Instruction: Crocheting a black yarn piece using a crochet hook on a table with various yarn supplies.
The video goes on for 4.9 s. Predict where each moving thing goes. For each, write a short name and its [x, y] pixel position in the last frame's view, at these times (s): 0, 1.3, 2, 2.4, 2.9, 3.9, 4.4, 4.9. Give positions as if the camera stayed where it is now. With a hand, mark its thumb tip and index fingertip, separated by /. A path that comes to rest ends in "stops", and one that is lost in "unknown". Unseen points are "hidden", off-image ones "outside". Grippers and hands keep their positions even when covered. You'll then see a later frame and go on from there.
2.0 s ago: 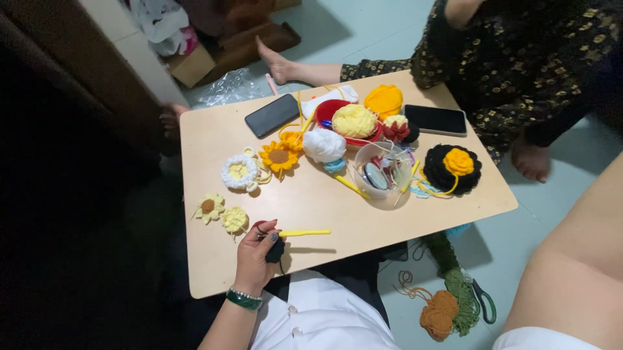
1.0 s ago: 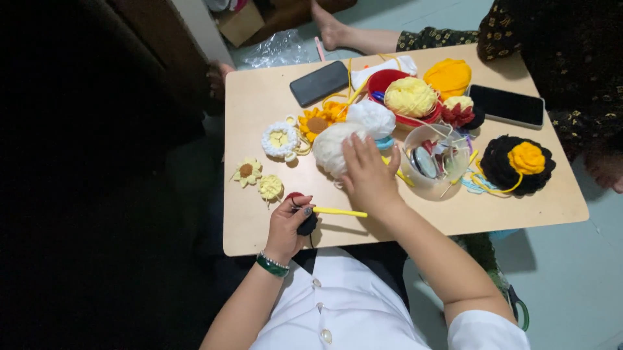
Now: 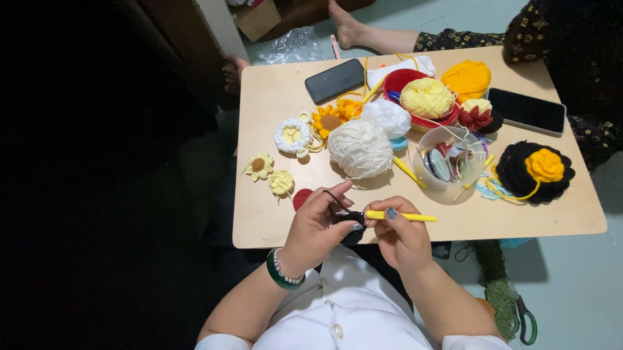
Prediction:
yellow crochet hook: [393, 216] [400, 238] [412, 250] [412, 261] [405, 259] [391, 239] [399, 243] [406, 245]
small black crochet piece: [351, 227] [343, 236] [337, 243] [342, 245] [358, 237] [350, 230] stops
left hand: [360, 224]/[351, 181] [351, 229]/[335, 174] [338, 239]/[350, 189] [345, 239]/[358, 186] [360, 243]/[346, 177] [348, 221]/[330, 175] [344, 220]/[327, 174] [350, 227]/[324, 175]
right hand: [391, 212]/[376, 207] [389, 241]/[377, 236] [397, 254]/[386, 252] [393, 265]/[382, 255] [387, 253]/[384, 247] [385, 238]/[376, 228] [389, 245]/[383, 236] [397, 247]/[387, 240]

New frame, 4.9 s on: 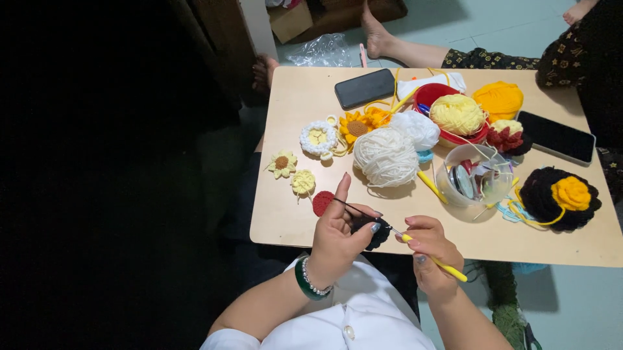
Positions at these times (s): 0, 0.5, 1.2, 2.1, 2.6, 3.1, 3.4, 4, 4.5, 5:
yellow crochet hook: [427, 253] [411, 246] [411, 245] [406, 235] [396, 230] [410, 244] [420, 251] [432, 261] [432, 266] [436, 254]
small black crochet piece: [372, 232] [371, 237] [366, 232] [365, 235] [362, 222] [366, 239] [367, 244] [362, 247] [354, 245] [354, 238]
left hand: [371, 229]/[349, 176] [370, 237]/[349, 174] [368, 233]/[360, 180] [371, 229]/[339, 162] [360, 218]/[323, 171] [367, 232]/[351, 172] [367, 237]/[356, 176] [362, 244]/[367, 182] [353, 242]/[373, 185] [354, 239]/[385, 189]
right hand: [417, 254]/[408, 246] [390, 243]/[387, 238] [396, 239]/[389, 235] [403, 233]/[394, 228] [403, 229]/[393, 220] [408, 251]/[400, 234] [411, 260]/[408, 248] [427, 270]/[418, 258] [427, 277]/[418, 263] [438, 265]/[424, 254]

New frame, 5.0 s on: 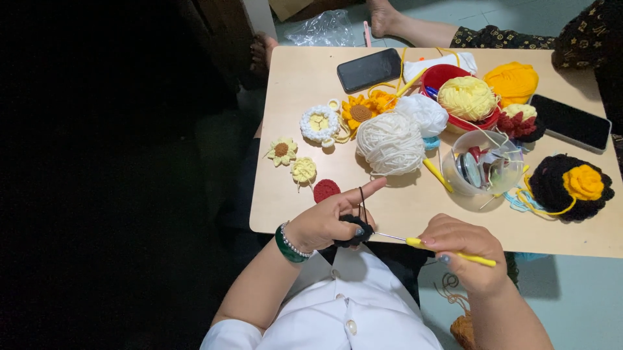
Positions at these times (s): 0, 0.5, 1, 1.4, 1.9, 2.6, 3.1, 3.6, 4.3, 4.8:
yellow crochet hook: [438, 248] [445, 252] [424, 226] [426, 226] [409, 224] [439, 246] [445, 257] [422, 233] [422, 242] [443, 233]
small black crochet piece: [353, 231] [359, 231] [373, 233] [373, 232] [369, 217] [362, 239] [356, 240] [381, 233] [388, 232] [385, 242]
left hand: [353, 233]/[386, 180] [363, 234]/[387, 185] [380, 233]/[374, 175] [380, 228]/[356, 166] [372, 214]/[323, 171] [366, 238]/[363, 170] [351, 237]/[397, 199] [383, 233]/[368, 176] [373, 230]/[361, 175] [373, 232]/[374, 177]
right hand: [439, 259]/[425, 247] [447, 262]/[431, 250] [436, 222]/[420, 215] [436, 221]/[420, 213] [418, 221]/[405, 210] [438, 256]/[426, 239] [444, 268]/[429, 257] [420, 231]/[413, 229] [418, 236]/[413, 232] [447, 232]/[437, 232]

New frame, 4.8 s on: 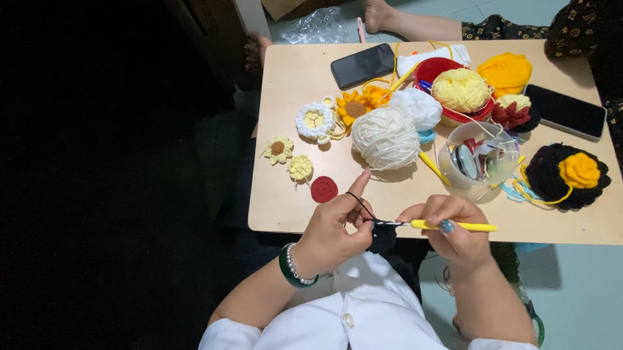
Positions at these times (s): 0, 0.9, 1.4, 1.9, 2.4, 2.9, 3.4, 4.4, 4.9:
yellow crochet hook: [440, 226] [436, 217] [443, 229] [384, 243] [425, 258] [419, 220] [422, 230] [450, 238] [396, 246]
small black crochet piece: [383, 236] [392, 229] [377, 229] [369, 232] [365, 221] [373, 223] [379, 225] [382, 245] [382, 234]
left hand: [370, 227]/[369, 172] [379, 228]/[370, 171] [367, 220]/[375, 167] [358, 232]/[382, 188] [359, 225]/[382, 191] [374, 223]/[386, 183] [382, 222]/[376, 177] [377, 244]/[394, 204] [379, 232]/[382, 188]
right hand: [444, 224]/[434, 225] [444, 217]/[436, 214] [439, 227]/[425, 228] [376, 247]/[376, 250] [424, 276]/[404, 257] [427, 215]/[421, 213] [423, 225]/[407, 223] [451, 235]/[436, 239] [383, 242]/[383, 242]

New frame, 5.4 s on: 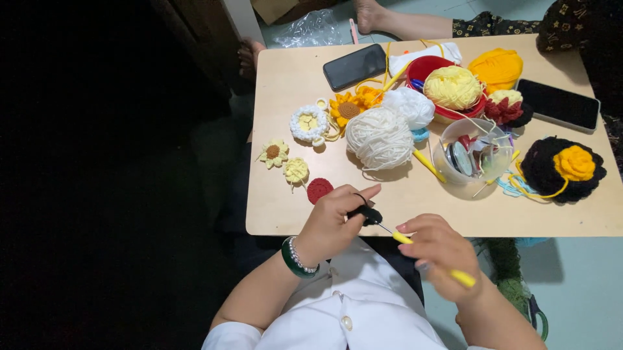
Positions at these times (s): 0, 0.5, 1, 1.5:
yellow crochet hook: [426, 254] [418, 220] [406, 219] [418, 221]
left hand: [359, 218]/[380, 200] [371, 224]/[384, 192] [376, 229]/[375, 189] [378, 231]/[388, 190]
right hand: [417, 265]/[402, 253] [423, 205]/[411, 214] [403, 208]/[391, 209] [416, 210]/[403, 212]

